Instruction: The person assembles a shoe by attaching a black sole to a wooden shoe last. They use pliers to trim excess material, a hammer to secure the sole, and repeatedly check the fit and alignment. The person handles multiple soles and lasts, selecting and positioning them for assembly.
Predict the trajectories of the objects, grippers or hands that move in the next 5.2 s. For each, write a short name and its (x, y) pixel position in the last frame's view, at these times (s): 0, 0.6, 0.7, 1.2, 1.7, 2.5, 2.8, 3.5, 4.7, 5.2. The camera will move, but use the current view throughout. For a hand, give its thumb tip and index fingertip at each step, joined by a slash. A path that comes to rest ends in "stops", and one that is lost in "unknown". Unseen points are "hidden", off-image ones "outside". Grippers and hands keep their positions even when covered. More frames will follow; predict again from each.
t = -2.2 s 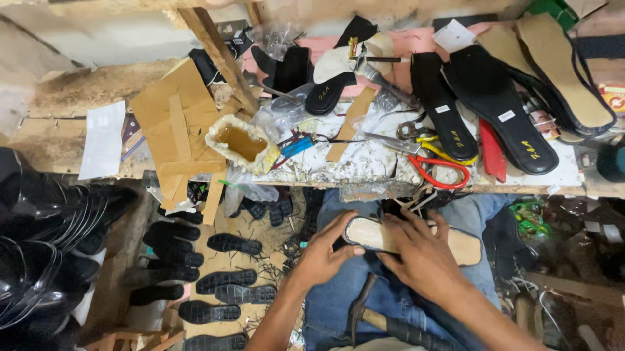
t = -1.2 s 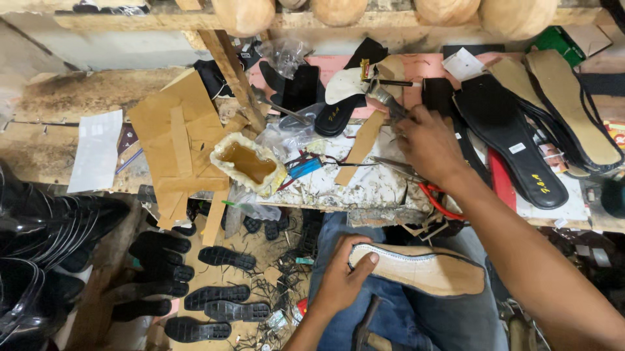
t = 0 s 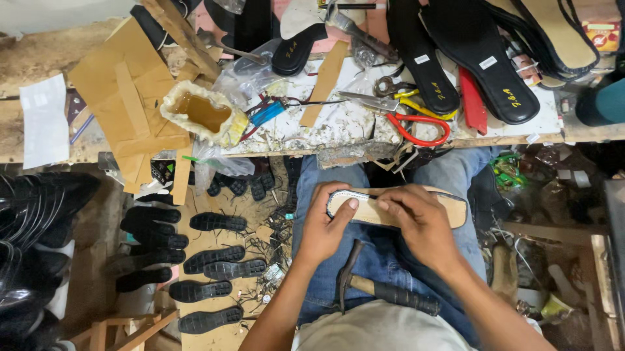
wooden shoe last with black-edged insole: (393, 208) (397, 206) (396, 204) (395, 205) (399, 208) (402, 204) (400, 205) (404, 204) (360, 180) (348, 198)
hammer with black-wrapped handle: (385, 291) (385, 291) (385, 291) (385, 291) (385, 291) (425, 253) (415, 233) (404, 224) (388, 289) (388, 289)
left hand: (355, 202)/(348, 188) (352, 199)/(345, 185) (351, 198)/(344, 184) (349, 198)/(342, 182) (363, 202)/(352, 177) (364, 199)/(343, 165) (362, 201)/(342, 167) (364, 205)/(349, 166) (311, 144)/(372, 132) (294, 162)/(349, 139)
right hand: (386, 207)/(384, 199) (368, 200)/(371, 193) (369, 204)/(368, 190) (370, 225)/(372, 189) (367, 232)/(380, 177) (416, 258)/(404, 232) (404, 236)/(400, 221) (403, 231)/(394, 220) (374, 272)/(404, 204) (373, 274)/(389, 219)

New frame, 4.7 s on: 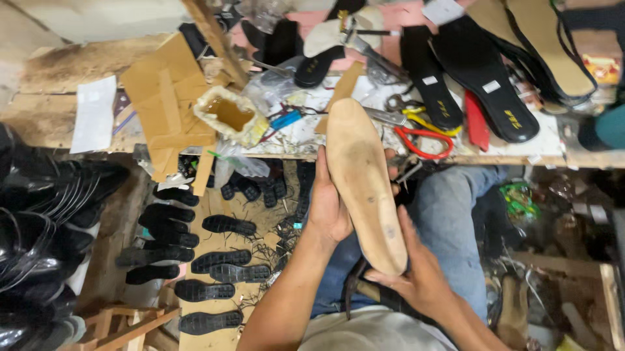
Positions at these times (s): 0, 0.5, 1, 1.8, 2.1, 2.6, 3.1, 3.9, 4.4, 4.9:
wooden shoe last with black-edged insole: (364, 185) (352, 202) (340, 247) (338, 247) (338, 248) (356, 235) (390, 203) stops
hammer with black-wrapped handle: (381, 294) (381, 294) (381, 294) (381, 294) (381, 294) (381, 294) (381, 294) (381, 294) (375, 285) (489, 265)
left hand: (321, 148)/(378, 141) (304, 163)/(357, 147) (311, 210)/(350, 203) (308, 211)/(350, 204) (309, 210)/(350, 203) (335, 186)/(381, 194) (419, 236)/(451, 218) (417, 236)/(428, 186) (423, 234)/(431, 186) (423, 234)/(431, 186)
right hand: (372, 277)/(405, 211) (372, 281)/(391, 227) (388, 134)/(381, 123) (381, 176)/(369, 162) (371, 170)/(371, 161) (445, 178)/(442, 170) (487, 221)/(484, 210) (427, 221)/(433, 209) (375, 306)/(376, 280) (476, 285)/(477, 256)

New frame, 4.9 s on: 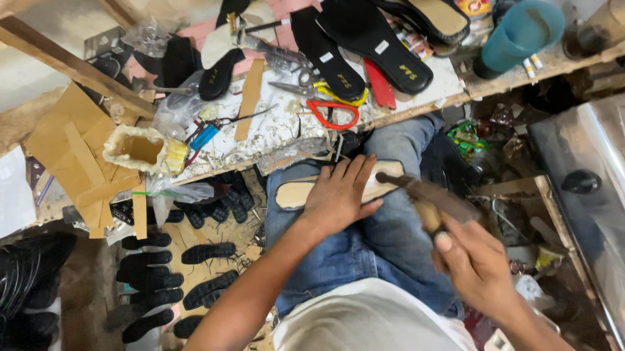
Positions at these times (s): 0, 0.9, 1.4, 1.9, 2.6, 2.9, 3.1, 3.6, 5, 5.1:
wooden shoe last with black-edged insole: (339, 185) (335, 188) (302, 179) (299, 184) (261, 142) (304, 145) (320, 162) (326, 152) (299, 178) (338, 180)
hammer with black-wrapped handle: (435, 214) (370, 275) (335, 278) stops
left hand: (378, 203)/(370, 156) (368, 206)/(363, 155) (244, 152)/(297, 123) (244, 154)/(299, 124) (230, 133)/(254, 121) (247, 142)/(280, 109) (246, 139)/(245, 100) (253, 156)/(242, 133) (309, 174)/(290, 145) (352, 204)/(327, 142)
right hand: (432, 235)/(426, 209) (384, 286)/(371, 261) (349, 255)/(346, 191) (345, 269)/(344, 196) (363, 165)/(346, 157) (356, 223)/(359, 163) (367, 239)/(373, 176) (399, 187)/(439, 101) (350, 201)/(347, 162) (402, 158)/(383, 135)

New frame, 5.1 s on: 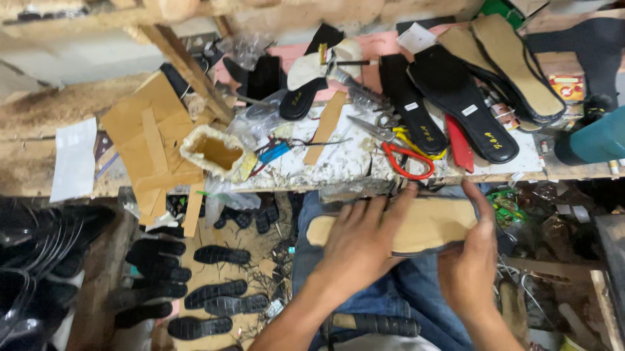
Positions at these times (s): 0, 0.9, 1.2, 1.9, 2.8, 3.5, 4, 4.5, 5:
wooden shoe last with black-edged insole: (395, 226) (376, 246) (377, 243) (377, 242) (384, 230) (402, 239) (381, 239) (376, 228) (383, 230)
dark metal pincers: (387, 121) (387, 121) (387, 121) (399, 89) (401, 199) (413, 254) (374, 148) (404, 112) (404, 112)
left hand: (402, 253)/(395, 187) (338, 235)/(329, 218) (332, 225)/(333, 221) (348, 262)/(337, 218) (363, 210)/(361, 199) (375, 229)/(372, 218) (327, 220)/(329, 214) (325, 218)/(328, 211) (335, 220)/(333, 212)
right hand: (471, 223)/(450, 193) (431, 187)/(424, 171) (426, 140)/(416, 128) (416, 101)/(416, 94) (405, 203)/(400, 189) (414, 267)/(416, 262) (394, 162)/(393, 144) (380, 146)/(376, 134) (372, 154)/(375, 147)

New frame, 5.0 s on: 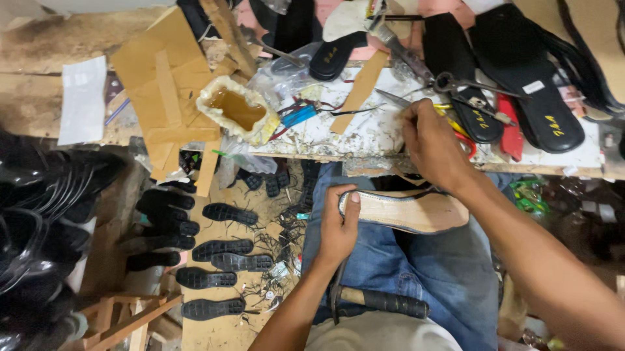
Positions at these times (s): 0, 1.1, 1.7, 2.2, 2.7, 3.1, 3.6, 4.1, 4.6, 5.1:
hammer with black-wrapped handle: (374, 298) (374, 298) (374, 298) (374, 298) (374, 298) (392, 275) (409, 228) (458, 245) (404, 224) (390, 297)
left hand: (354, 195)/(352, 186) (355, 200)/(356, 191) (360, 206)/(370, 192) (368, 207)/(365, 187) (368, 197)/(361, 175) (368, 200)/(358, 179) (368, 201)/(357, 183) (359, 196)/(356, 178) (357, 196)/(351, 176) (385, 226)/(412, 200)
right hand: (404, 129)/(408, 120) (383, 204)/(386, 191) (370, 210)/(376, 186) (371, 214)/(376, 182) (365, 270)/(370, 239) (390, 287)/(383, 276) (413, 241)/(404, 235) (451, 257)/(434, 241) (415, 240)/(406, 212) (390, 310)/(378, 279)

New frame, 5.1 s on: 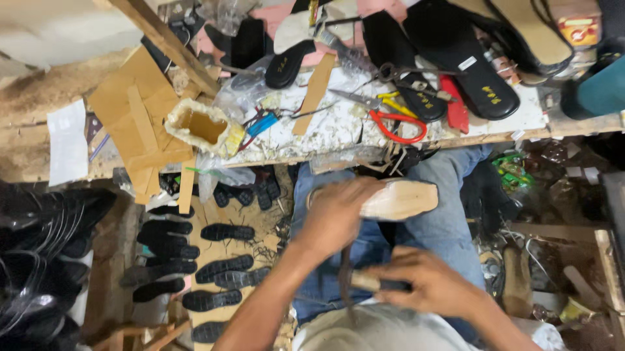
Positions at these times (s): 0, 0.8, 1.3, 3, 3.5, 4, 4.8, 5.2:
wooden shoe last with black-edged insole: (376, 199) (348, 188) (404, 150) hidden hidden hidden hidden hidden
hammer with black-wrapped handle: (376, 283) (362, 296) hidden hidden hidden hidden hidden hidden
bare wooden shoe last: hidden hidden hidden outside outside outside (342, 172) (384, 241)
left hand: (363, 215)/(382, 186) (298, 164)/(363, 149) (314, 145)/(351, 110) (355, 181)/(365, 169) (240, 159)/(232, 140) outside (358, 249)/(350, 233) (374, 195)/(377, 181)
right hand: (377, 295)/(363, 267) (369, 280)/(393, 219) (445, 209)/(441, 161) unknown

